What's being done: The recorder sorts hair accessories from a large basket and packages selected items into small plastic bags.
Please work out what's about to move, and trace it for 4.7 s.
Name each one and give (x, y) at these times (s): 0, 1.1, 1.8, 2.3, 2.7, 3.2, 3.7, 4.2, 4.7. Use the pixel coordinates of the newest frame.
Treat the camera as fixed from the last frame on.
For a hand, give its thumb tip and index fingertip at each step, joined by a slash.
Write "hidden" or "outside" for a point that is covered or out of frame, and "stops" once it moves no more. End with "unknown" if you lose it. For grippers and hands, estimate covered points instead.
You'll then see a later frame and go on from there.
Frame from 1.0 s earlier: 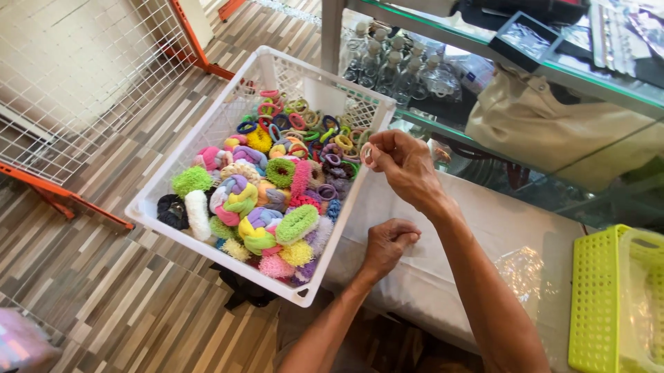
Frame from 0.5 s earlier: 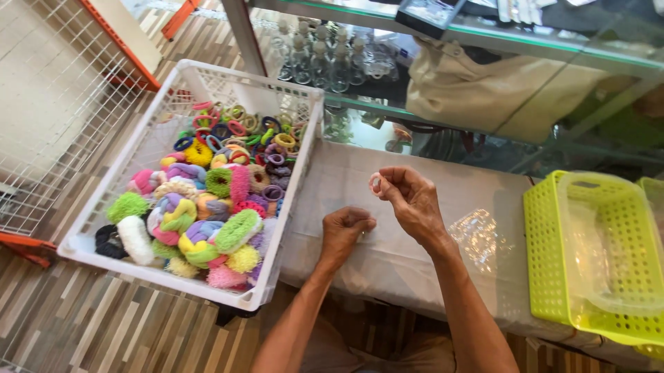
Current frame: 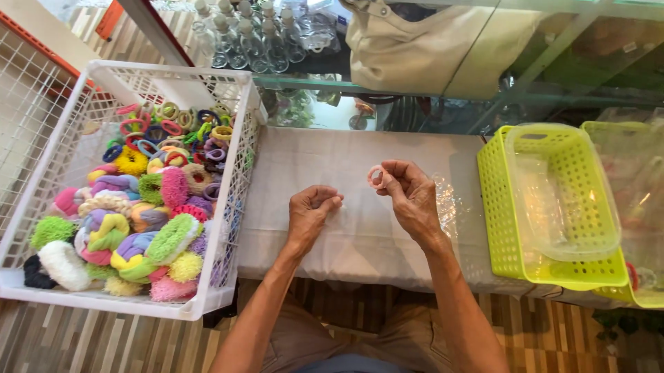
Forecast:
pale pink hair tie: (377, 176) (392, 176) (381, 182) (376, 189) (371, 192) (368, 197) (376, 208) (373, 206) (365, 209)
small clear plastic bag: (344, 205) (375, 202) (371, 201) (365, 200) (365, 204) (367, 205) (373, 208) (371, 208) (365, 212)
left hand: (339, 199)/(337, 195) (365, 202)/(361, 197) (363, 202)/(364, 200) (364, 200)/(360, 195) (371, 201)/(370, 194) (371, 200)/(374, 193) (374, 204)/(380, 186) (359, 219)/(362, 204) (360, 213)/(363, 199)
right hand: (385, 173)/(382, 165) (405, 165)/(396, 161) (388, 178)/(383, 170) (388, 186)/(381, 176) (385, 192)/(375, 180) (375, 203)/(375, 191) (380, 206)/(376, 195) (386, 197)/(385, 194) (372, 208)/(377, 188)

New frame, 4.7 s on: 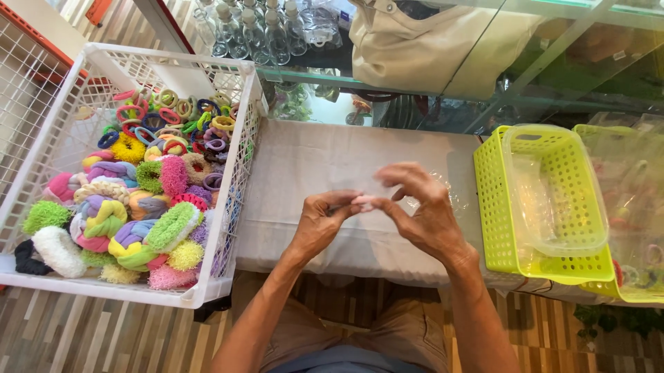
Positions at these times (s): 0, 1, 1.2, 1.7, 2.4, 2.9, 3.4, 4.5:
pale pink hair tie: (364, 203) (363, 214) (364, 211) (363, 215) (375, 206) (376, 202) (374, 204) (451, 193)
small clear plastic bag: (364, 206) (365, 215) (366, 214) (364, 216) (373, 203) (376, 199) (374, 199) (449, 194)
right hand: (372, 202)/(377, 182) (378, 210)/(379, 207) (378, 209)/(380, 207) (378, 211)/(379, 208) (391, 206)/(389, 203) (392, 205)/(391, 200) (389, 206)/(390, 199) (473, 200)/(475, 192)

